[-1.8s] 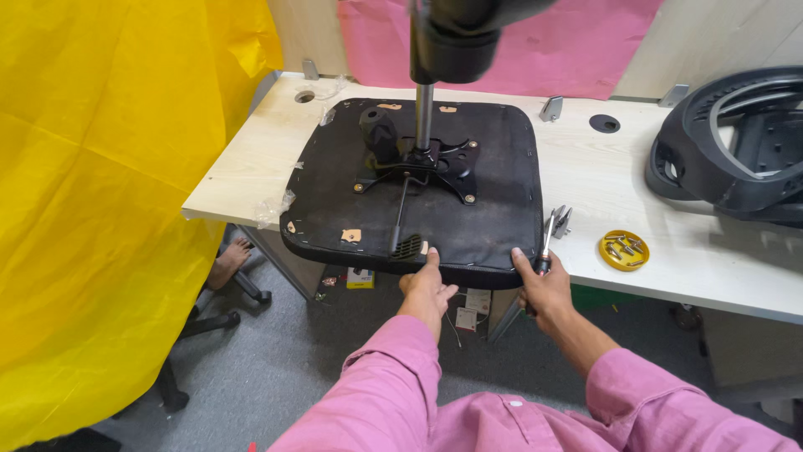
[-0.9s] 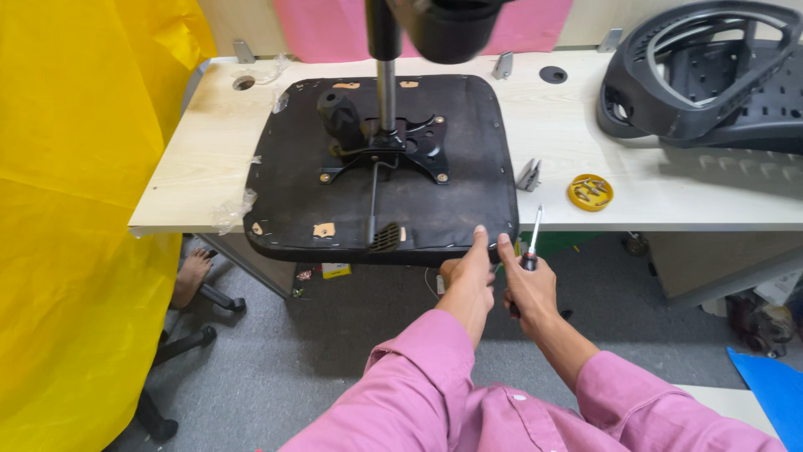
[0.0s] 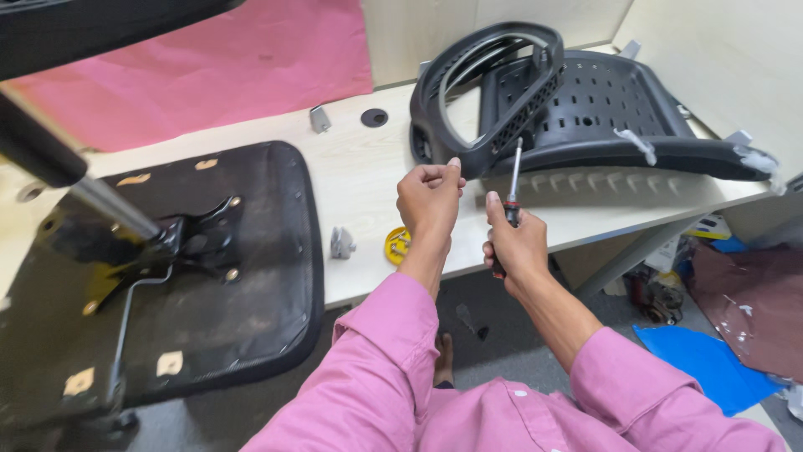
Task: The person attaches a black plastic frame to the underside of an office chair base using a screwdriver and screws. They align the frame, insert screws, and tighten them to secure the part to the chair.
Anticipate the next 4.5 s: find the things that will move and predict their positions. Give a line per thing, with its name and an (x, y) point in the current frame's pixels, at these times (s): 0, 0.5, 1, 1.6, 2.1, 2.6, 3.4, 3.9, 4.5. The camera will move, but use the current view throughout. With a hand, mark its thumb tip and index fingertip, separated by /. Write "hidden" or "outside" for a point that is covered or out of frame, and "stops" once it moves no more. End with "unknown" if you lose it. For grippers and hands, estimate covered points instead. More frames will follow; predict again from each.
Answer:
black office chair seat with base: (157, 270) (157, 270) (157, 270) (157, 270) (157, 270) (157, 270) (157, 270) (157, 270) (186, 256)
screwdriver with black and red handle: (511, 207) (588, 120) (569, 111) (583, 127) (492, 215) (274, 416) (177, 326) (194, 362) (255, 344)
black plastic loop armrest frame: (492, 100) (509, 89) (522, 94) (516, 117) (411, 218) outside (103, 428) (99, 384) (120, 379)
left hand: (457, 160)/(454, 176) (549, 123)/(524, 123) (546, 120)/(527, 134) (573, 157)/(551, 185) (511, 300)/(484, 314) outside (59, 451)/(136, 416) (77, 388)/(132, 390) (118, 369)/(156, 382)
right hand: (490, 195)/(492, 222) (570, 111)/(555, 134) (549, 100)/(548, 131) (565, 121)/(568, 158) (473, 246)/(474, 259) outside (154, 354)/(185, 359) (171, 374)/(190, 388) (236, 342)/(243, 364)

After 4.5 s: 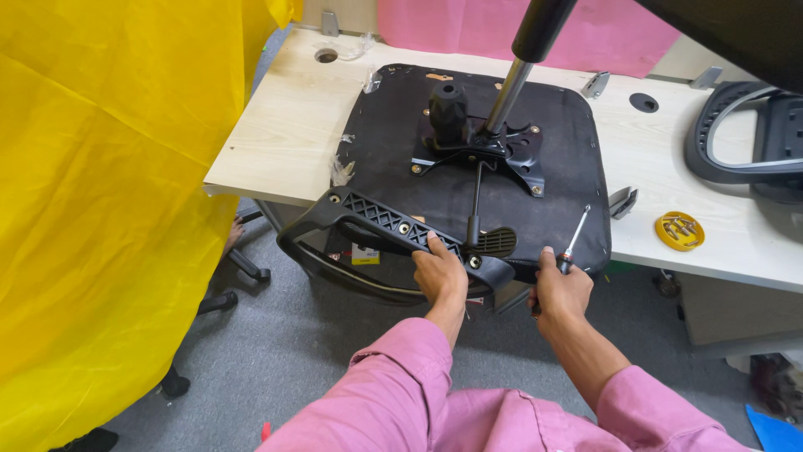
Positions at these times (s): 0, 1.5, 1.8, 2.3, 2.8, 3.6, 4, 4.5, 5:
screwdriver with black and red handle: (567, 255) (470, 289) (505, 329) (736, 347) outside outside outside outside outside
black plastic loop armrest frame: (395, 241) (376, 305) (432, 334) (677, 390) outside outside outside outside outside
left hand: (431, 230)/(435, 255) (409, 285)/(400, 320) (467, 325)/(447, 356) (727, 381)/(698, 421) outside outside outside outside outside
right hand: (546, 247)/(540, 268) (445, 299)/(463, 327) (486, 339)/(492, 359) (703, 341)/(703, 372) outside outside outside outside outside

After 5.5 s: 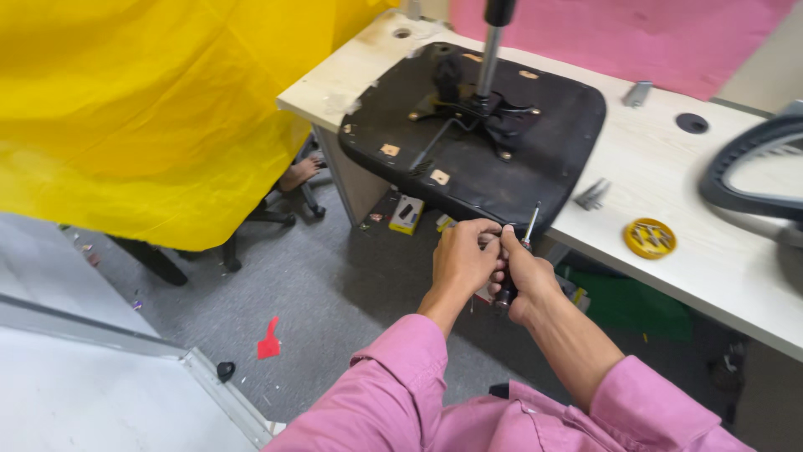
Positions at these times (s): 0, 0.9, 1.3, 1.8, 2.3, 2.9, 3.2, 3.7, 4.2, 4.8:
black office chair seat with base: (474, 132) (466, 130) (473, 134) (477, 135) (477, 121) (491, 117) (482, 132) (470, 120) (472, 119) (453, 120)
screwdriver with black and red handle: (522, 251) (406, 188) (380, 172) (381, 156) (391, 147) (402, 156) (400, 159) (404, 145) (419, 154) (475, 171)
left hand: (501, 236)/(501, 226) (346, 122)/(341, 121) (370, 88)/(367, 96) (399, 97)/(389, 108) (385, 88)/(377, 98) (375, 97)/(362, 105) (408, 69)/(390, 64) (435, 52)/(435, 2) (429, 52)/(438, 21) (385, 90)/(371, 60)
right hand: (506, 225)/(503, 253) (395, 162)/(393, 183) (377, 153)/(368, 171) (377, 142)/(358, 164) (379, 136)/(367, 170) (389, 139)/(429, 189) (385, 139)/(421, 199) (388, 127)/(425, 183) (397, 137)/(442, 180) (445, 166)/(480, 179)

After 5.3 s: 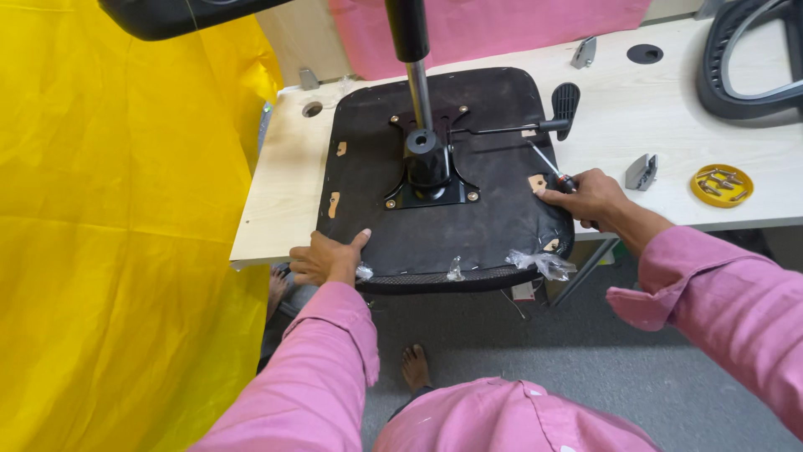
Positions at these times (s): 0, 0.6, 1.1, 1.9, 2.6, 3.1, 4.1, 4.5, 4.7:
black office chair seat with base: (439, 176) (428, 202) (426, 189) (447, 174) (451, 168) (437, 160) (454, 162) stops
screwdriver with black and red handle: (560, 176) (530, 284) (535, 243) (549, 156) (562, 188) (596, 204) (663, 208) outside outside
left hand: (368, 238)/(323, 245) (358, 206)/(331, 227) (355, 213)/(335, 249) (454, 221)/(452, 264) (389, 226)/(318, 252) (365, 216)/(320, 229) (480, 201)/(420, 200) (701, 190)/(662, 174) (752, 161)/(715, 152)
right hand: (540, 198)/(562, 208) (502, 273)/(554, 293) (502, 252)/(590, 236) (542, 172)/(564, 157) (538, 210)/(578, 173) (561, 206)/(587, 233) (627, 217)/(645, 241) (770, 196)/(778, 222) outside

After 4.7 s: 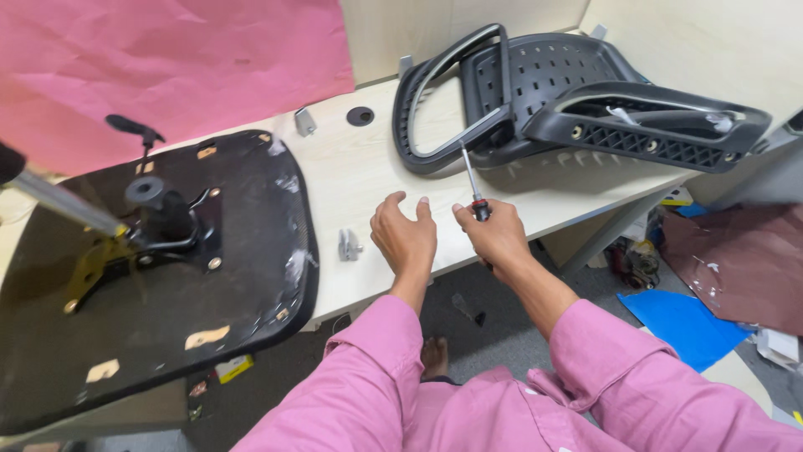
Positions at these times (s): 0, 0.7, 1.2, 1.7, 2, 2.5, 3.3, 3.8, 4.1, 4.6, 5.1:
screwdriver with black and red handle: (478, 201) (674, 126) (728, 147) (581, 186) (446, 263) (227, 404) (227, 313) (307, 291) (330, 284) (339, 271) (355, 255)
black plastic loop armrest frame: (646, 128) (650, 143) (677, 104) (515, 194) (384, 281) (245, 428) (205, 330) (222, 325) (231, 323) (230, 315) (238, 321)
left hand: (424, 202)/(404, 196) (580, 131)/(548, 137) (577, 126)/(535, 111) (445, 299)/(428, 285) (373, 387)/(360, 373) outside/(209, 395) (131, 338)/(184, 323) (155, 307)/(211, 334) (172, 305)/(212, 328) (243, 346)/(192, 258) (224, 326)/(230, 265)
right hand: (454, 208)/(463, 225) (644, 126)/(656, 140) (689, 110)/(688, 137) (519, 202)/(556, 184) (390, 321)/(413, 290) (267, 437)/(266, 388) (238, 338)/(238, 290) (286, 324)/(320, 265) (313, 318)/(340, 275) (319, 315)/(348, 266) (326, 262)/(354, 279)

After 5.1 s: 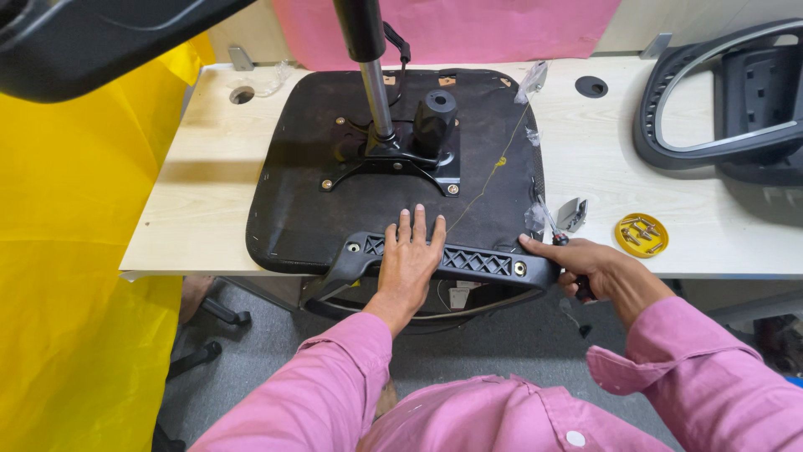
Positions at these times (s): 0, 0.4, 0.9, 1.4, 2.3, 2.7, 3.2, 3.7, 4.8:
screwdriver with black and red handle: (560, 241) (560, 245) (561, 234) (554, 226) (552, 244) (555, 243) (582, 267) (560, 280) (562, 279)
left hand: (415, 271)/(440, 216) (415, 266)/(436, 220) (413, 266)/(432, 220) (415, 263)/(430, 220) (407, 272)/(432, 223) (409, 278)/(433, 224) (471, 315)/(462, 231) (465, 304)/(464, 241) (473, 298)/(461, 239)
right hand: (524, 239)/(549, 265) (524, 242)/(547, 274) (522, 234)/(545, 254) (513, 229)/(544, 249) (518, 248)/(533, 271) (520, 249)/(537, 262) (544, 266)/(548, 270) (533, 265)/(541, 284) (534, 268)/(546, 284)

